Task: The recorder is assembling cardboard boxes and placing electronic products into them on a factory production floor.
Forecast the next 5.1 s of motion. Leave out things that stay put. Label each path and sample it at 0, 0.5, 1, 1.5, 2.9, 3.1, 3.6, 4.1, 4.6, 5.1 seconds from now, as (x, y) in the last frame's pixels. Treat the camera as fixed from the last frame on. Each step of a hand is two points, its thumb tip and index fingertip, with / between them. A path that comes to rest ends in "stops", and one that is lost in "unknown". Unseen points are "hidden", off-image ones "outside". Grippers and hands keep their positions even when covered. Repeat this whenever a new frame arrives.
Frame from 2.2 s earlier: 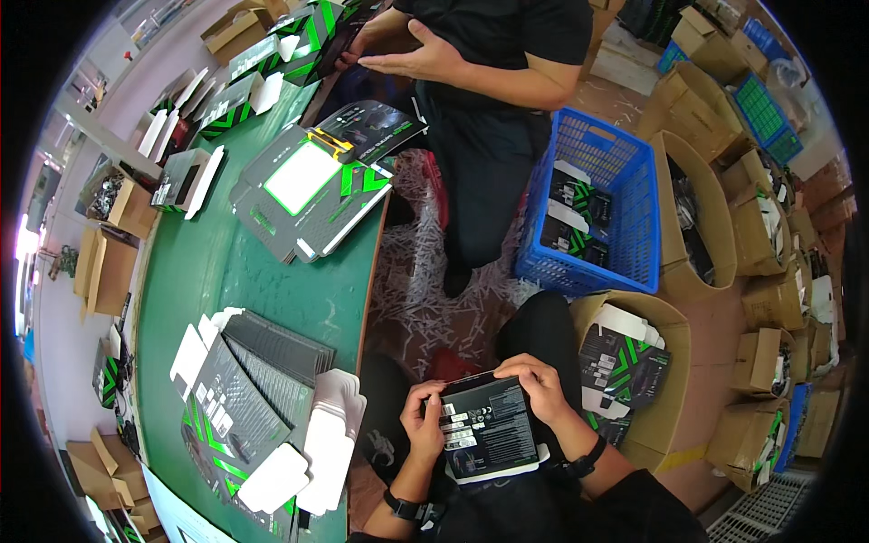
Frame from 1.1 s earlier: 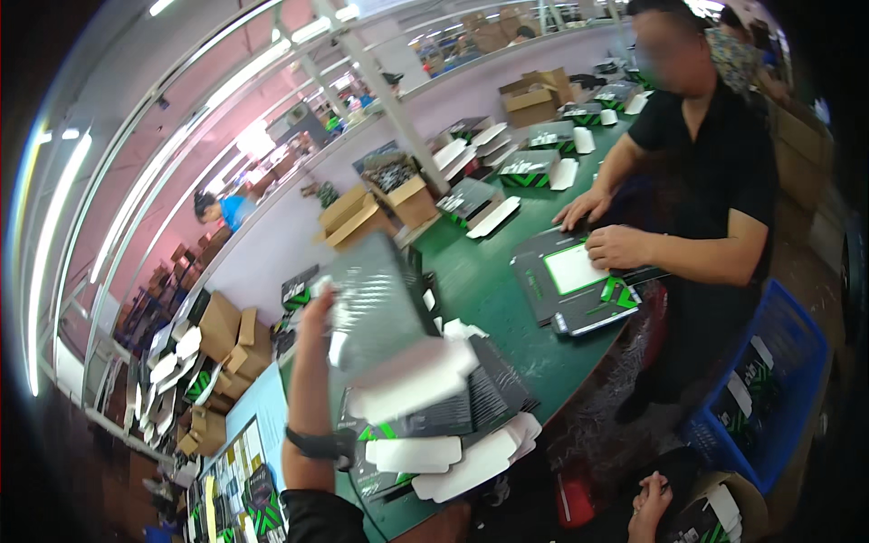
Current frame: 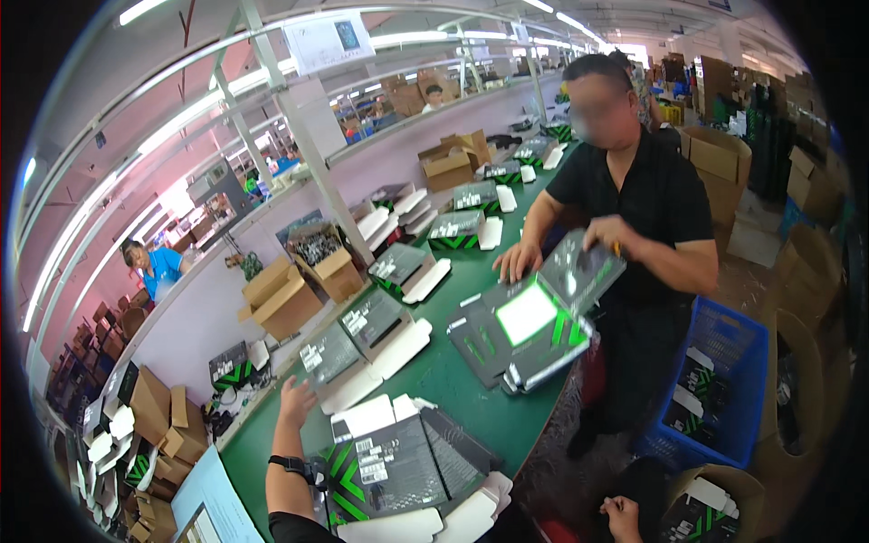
black and green mouse box: (387, 468) (391, 472) (458, 490) outside (534, 440) (562, 458) (570, 467) (544, 442) stops
small scraper blade: hidden hidden hidden (617, 500) (677, 421) (677, 404) (663, 432) (659, 433) (660, 434) (650, 432)
left hand: (305, 382)/(293, 375) (369, 488)/(337, 444) (417, 444)/(394, 426) (613, 517)/(634, 497) (562, 379)/(572, 381) (561, 390)/(571, 393) (560, 423)/(566, 428) (566, 469)/(564, 475) (573, 487)/(569, 490) (576, 490)/(573, 492)
right hand: (608, 495)/(605, 505) (590, 493)/(581, 513) (612, 496)/(617, 497) (632, 494)/(648, 487) (674, 421)/(682, 424) (676, 404)/(685, 408) (647, 434)/(672, 434) (646, 428)/(661, 429) stops

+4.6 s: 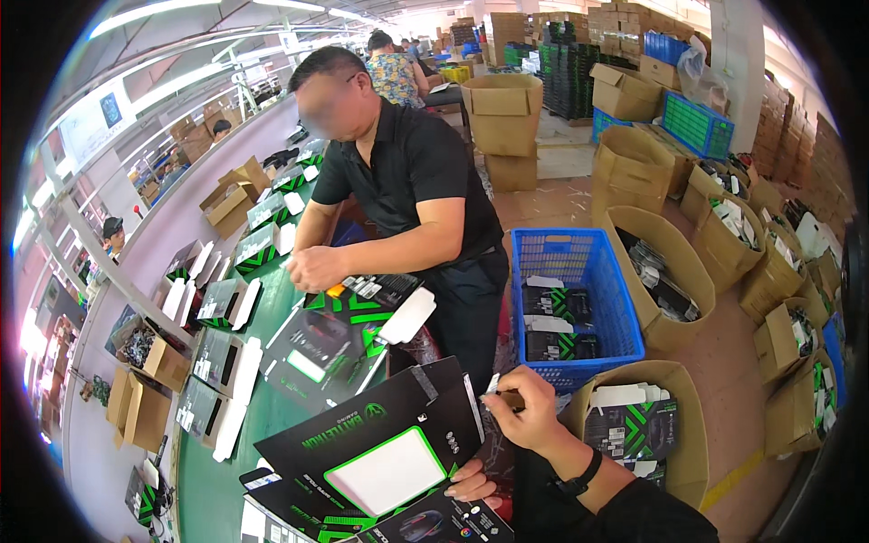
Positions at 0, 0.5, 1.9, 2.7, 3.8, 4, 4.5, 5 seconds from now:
black and green mouse box: (377, 459) (378, 458) (527, 445) (542, 434) (506, 454) (507, 457) (509, 445) (527, 456)
small scraper blade: (502, 394) (492, 395) hidden (570, 403) hidden hidden hidden hidden
left hand: (452, 474)/(451, 478) (455, 476)/(453, 479) (439, 429)/(454, 430) (508, 460)/(470, 420) (486, 462)/(487, 459) (481, 471)/(480, 475) (494, 457)/(501, 453) (510, 467)/(463, 418)
right hand: (484, 395)/(501, 391) (478, 396)/(494, 391) (584, 365)/(591, 361) (544, 416)/(574, 405) (546, 428)/(546, 419) (543, 443)/(535, 433) (550, 430)/(556, 413) (567, 446)/(570, 395)

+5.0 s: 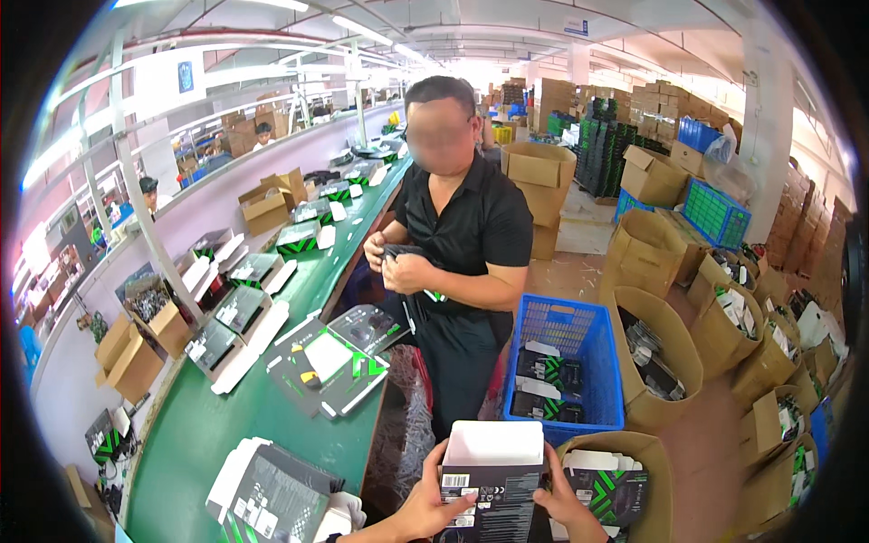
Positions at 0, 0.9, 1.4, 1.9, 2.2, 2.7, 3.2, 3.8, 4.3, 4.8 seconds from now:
black and green mouse box: (492, 489) outside outside outside outside outside outside (409, 537) (185, 430) (183, 406)
small scraper blade: hidden (521, 502) (507, 494) (505, 496) (511, 499) (512, 510) (523, 500) (534, 488) hidden hidden
left hand: (474, 494)/(441, 443) (446, 513)/(439, 504) (434, 522)/(427, 511) (435, 529)/(441, 522) (439, 532)/(437, 524) (442, 535)/(442, 528) (463, 542)/(420, 514) (346, 535)/(316, 504) (133, 471)/(133, 464) outside/(215, 533)
right hand: (531, 487)/(542, 445) (503, 505)/(504, 503) (478, 498)/(479, 497) (481, 506)/(475, 501) (486, 506)/(478, 507) (490, 517)/(485, 516) (503, 503)/(496, 494) (531, 464)/(523, 476) (480, 498)/(480, 511) (463, 494)/(465, 503)

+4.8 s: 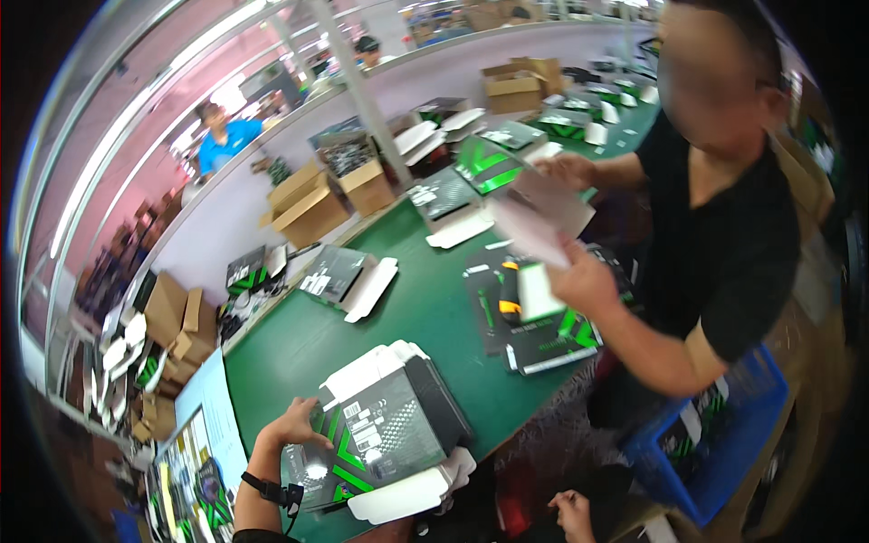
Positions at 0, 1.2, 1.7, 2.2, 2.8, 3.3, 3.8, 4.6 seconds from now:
stack of flat black and green boxes: (380, 434) (386, 433) (386, 469) (393, 465) outside (365, 418) (477, 377) (487, 384)
unfolded box sheets with white window: (540, 301) (540, 301) (540, 301) (534, 324) (446, 369) (399, 422) (354, 470) (354, 470)
left hand: (330, 450)/(313, 402) (334, 465)/(299, 481) (345, 492)/(347, 514) (348, 500)/(358, 498) outside (285, 539)/(304, 508) (451, 420)/(469, 413) (452, 432)/(489, 443)
right hand: (558, 493)/(553, 501) (688, 502)/(685, 495) (565, 411)/(566, 401) (584, 311)/(596, 330) (518, 352)/(527, 366) (470, 458)/(480, 461) (567, 306)/(563, 314) (591, 315)/(598, 318)

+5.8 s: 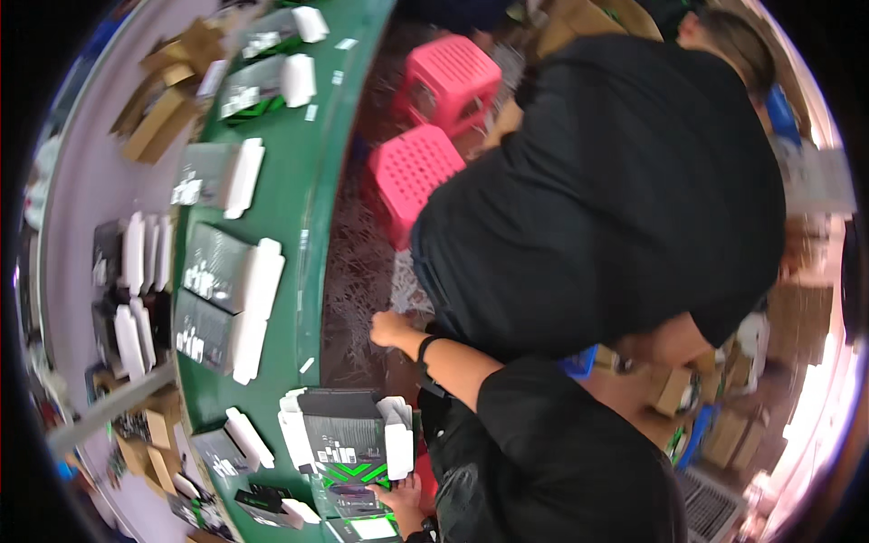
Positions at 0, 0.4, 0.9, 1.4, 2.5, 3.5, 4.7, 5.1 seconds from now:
stack of flat black and green boxes: (346, 448) (354, 436) (350, 446) (355, 445) (379, 479) (345, 433) (347, 443) (345, 452)
left hand: (366, 473)/(395, 460) (358, 485)/(391, 477) (364, 490)/(398, 475) (370, 438)/(381, 431) (405, 515)/(416, 506) (395, 480)/(398, 476) (390, 448)/(398, 462) (387, 465)/(393, 490)
right hand: (394, 317)/(396, 314) (399, 361)/(402, 359) (421, 293)/(419, 297) (377, 180)/(364, 188) (423, 252)/(426, 253) (372, 344)/(361, 345) (377, 360)/(373, 358) (343, 363)/(341, 361)

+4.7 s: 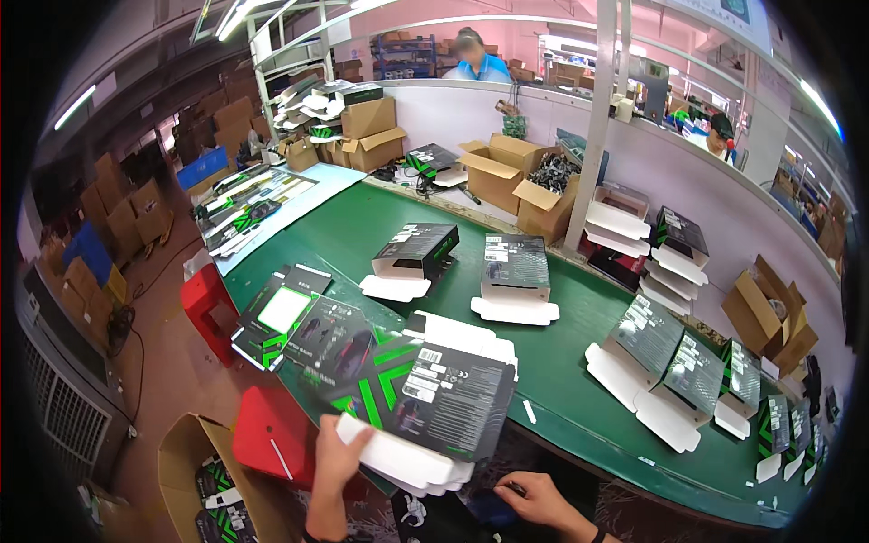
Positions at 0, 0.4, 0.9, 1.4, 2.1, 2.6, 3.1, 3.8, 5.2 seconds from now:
black and green mouse box: hidden (420, 389) (425, 398) (510, 530) outside outside (482, 531) outside (398, 530)
small scraper blade: (516, 487) (523, 478) (532, 465) (601, 512) hidden hidden hidden (492, 494) (518, 485)
left hand: (369, 432)/(343, 423) (363, 419)/(328, 397) (408, 382)/(381, 342) (487, 503)/(452, 491) (525, 528)/(527, 509) (518, 528)/(525, 510) (428, 525)/(426, 501) (453, 534)/(452, 539) (464, 521)/(459, 524)
right hand: (498, 491)/(498, 487) (518, 454)/(514, 451) (533, 464)/(526, 460) (595, 517)/(607, 508) (532, 504)/(539, 497) (524, 510)/(530, 500) (551, 491)/(568, 480) (483, 498)/(495, 491) (515, 485)/(534, 482)

